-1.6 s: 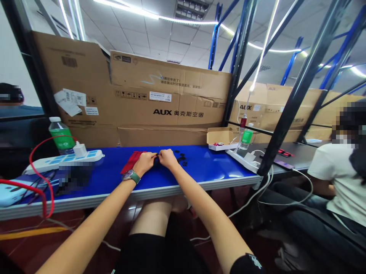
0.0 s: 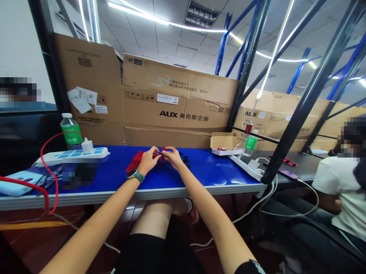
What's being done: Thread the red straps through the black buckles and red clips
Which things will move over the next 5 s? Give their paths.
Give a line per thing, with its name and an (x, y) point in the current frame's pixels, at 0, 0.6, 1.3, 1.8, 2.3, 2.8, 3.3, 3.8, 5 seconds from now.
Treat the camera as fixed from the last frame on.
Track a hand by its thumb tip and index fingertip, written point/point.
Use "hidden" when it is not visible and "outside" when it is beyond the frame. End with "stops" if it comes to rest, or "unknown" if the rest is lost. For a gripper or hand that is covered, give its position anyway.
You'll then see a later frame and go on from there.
left hand: (161, 156)/(160, 154) (165, 158)/(161, 156) (160, 152)/(158, 150) (161, 154)/(159, 152) (158, 150)/(161, 152) (157, 155)/(159, 155) (158, 152)/(158, 150) (154, 151)/(153, 152) (154, 159)/(156, 161)
right hand: (162, 152)/(166, 149) (161, 152)/(165, 149) (162, 150)/(161, 150) (161, 152)/(162, 152) (163, 151)/(165, 150) (161, 154)/(162, 153) (165, 149)/(166, 150) (160, 153)/(160, 152) (176, 157)/(176, 152)

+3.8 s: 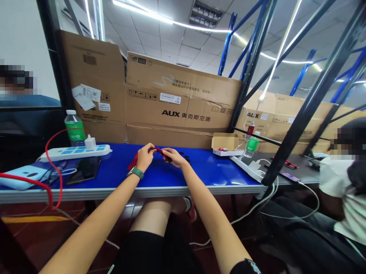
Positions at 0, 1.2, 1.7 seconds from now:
red strap: hidden (154, 166) (164, 164)
left hand: (156, 150)/(155, 151) (156, 158)/(158, 159) (164, 166)/(168, 166)
right hand: (162, 152)/(162, 151) (177, 156)/(178, 152) (187, 155)/(186, 154)

